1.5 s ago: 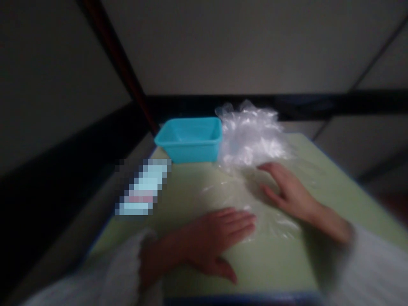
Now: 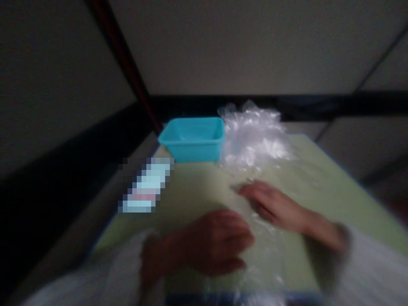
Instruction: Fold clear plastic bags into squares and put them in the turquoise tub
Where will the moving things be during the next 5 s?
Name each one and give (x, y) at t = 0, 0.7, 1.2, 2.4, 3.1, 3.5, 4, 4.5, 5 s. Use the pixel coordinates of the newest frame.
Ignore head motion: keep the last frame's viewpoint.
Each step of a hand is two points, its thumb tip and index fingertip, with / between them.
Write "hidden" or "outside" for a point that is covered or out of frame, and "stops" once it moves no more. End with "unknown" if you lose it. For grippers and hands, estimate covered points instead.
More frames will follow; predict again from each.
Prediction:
clear plastic bag: (252, 242) (247, 239) (244, 238) (245, 237) (242, 233) (239, 230) (239, 213) (240, 203) (241, 198)
left hand: (246, 273)/(253, 248) (226, 222)/(232, 194) (213, 195)/(218, 184) (218, 196)/(226, 198) unknown
right hand: (259, 205)/(239, 196) (263, 194)/(250, 185) (266, 192)/(250, 185) (263, 193)/(257, 193) unknown

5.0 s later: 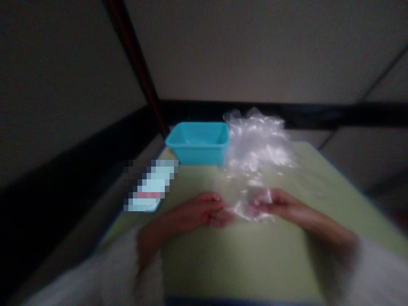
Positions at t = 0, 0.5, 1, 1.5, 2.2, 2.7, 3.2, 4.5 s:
clear plastic bag: (244, 202) (241, 204) (240, 201) (242, 203) (241, 209) (236, 213) (244, 217) (241, 219)
left hand: (226, 205)/(223, 206) (225, 207)/(224, 204) (219, 200)/(213, 175) (220, 198)/(214, 178) (238, 243)/(241, 204) (223, 204)/(226, 187) (236, 239)/(243, 206) (237, 237)/(242, 205)
right hand: (258, 211)/(255, 209) (256, 207)/(252, 200) (263, 198)/(261, 179) (263, 196)/(259, 180) (247, 227)/(240, 196) (246, 247)/(240, 204) (252, 219)/(251, 187) (247, 242)/(240, 199)

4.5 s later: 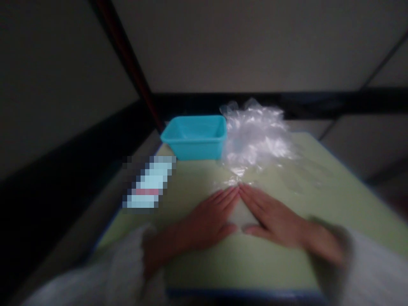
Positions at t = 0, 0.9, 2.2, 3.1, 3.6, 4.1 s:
clear plastic bag: (240, 212) (241, 209) (242, 210) (243, 208) (250, 198) (245, 211)
left hand: (237, 230)/(242, 198) (229, 217)/(228, 188) (228, 225)/(223, 227) (232, 241)/(226, 224) (225, 205)/(226, 210) (226, 192)/(222, 194)
right hand: (246, 234)/(239, 192) (255, 222)/(250, 184) (264, 237)/(270, 243) (275, 227)/(272, 232) (283, 191)/(283, 198) (267, 187)/(271, 190)

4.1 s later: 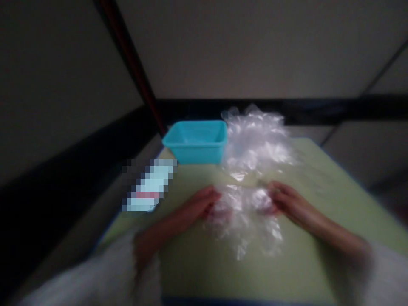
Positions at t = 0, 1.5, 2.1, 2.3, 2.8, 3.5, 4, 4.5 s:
clear plastic bag: (245, 217) (247, 224) (247, 225) stops
left hand: (225, 197)/(221, 198) (214, 192)/(215, 187) (216, 195)/(218, 194) (221, 196)/(222, 196) (238, 210)/(237, 212) (240, 208)/(237, 209) (239, 211)/(237, 213) (239, 212)/(237, 213)
right hand: (267, 192)/(271, 195) (275, 251)/(255, 195) (272, 242)/(255, 192) (267, 220)/(252, 202) (258, 212)/(253, 217) (282, 256)/(285, 259) (277, 255)/(280, 262) (285, 258)/(293, 264)

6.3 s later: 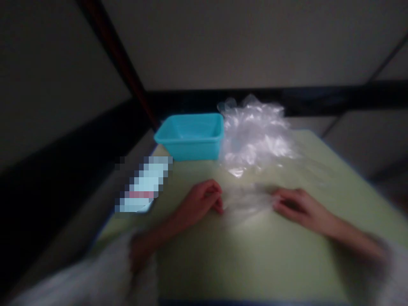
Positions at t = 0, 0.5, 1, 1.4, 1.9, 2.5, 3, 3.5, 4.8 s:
clear plastic bag: (247, 204) (244, 196) (243, 198) (242, 198) (243, 205) (243, 206) (249, 202) (253, 204) (245, 205)
left hand: (222, 194)/(220, 195) (219, 193)/(217, 190) (219, 197)/(218, 190) (220, 196)/(218, 190) (220, 193)/(223, 183) (218, 190)/(223, 178) (244, 201)/(248, 182) (270, 219)/(254, 186) (237, 228)/(238, 191)
right hand: (273, 205)/(278, 212) (267, 193)/(270, 182) (267, 193)/(263, 183) (253, 217)/(253, 180) (254, 222)/(249, 184) (254, 221)/(252, 184) (253, 221)/(251, 183) (256, 222)/(252, 184) (265, 192)/(257, 177)

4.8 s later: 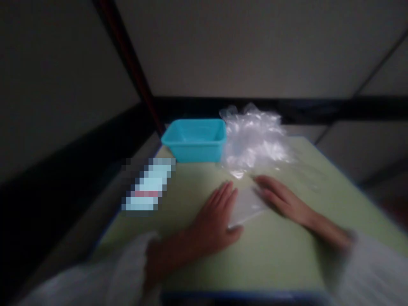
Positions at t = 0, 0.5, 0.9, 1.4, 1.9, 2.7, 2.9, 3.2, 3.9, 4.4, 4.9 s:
clear plastic bag: (245, 206) (246, 203) (233, 197) (235, 202) (237, 203) (233, 198) stops
left hand: (237, 228)/(238, 192) (224, 221)/(237, 192) (207, 192)/(216, 174) (234, 219)/(239, 195) (236, 220)/(242, 195) unknown
right hand: (264, 193)/(256, 180) (269, 186)/(261, 181) (264, 201)/(257, 197) (251, 201)/(247, 204) (262, 219)/(257, 223) (266, 223)/(255, 227) (266, 221)/(253, 224) (266, 224)/(255, 225) (263, 220)/(257, 222) (260, 222)/(255, 223) (256, 217)/(257, 220)

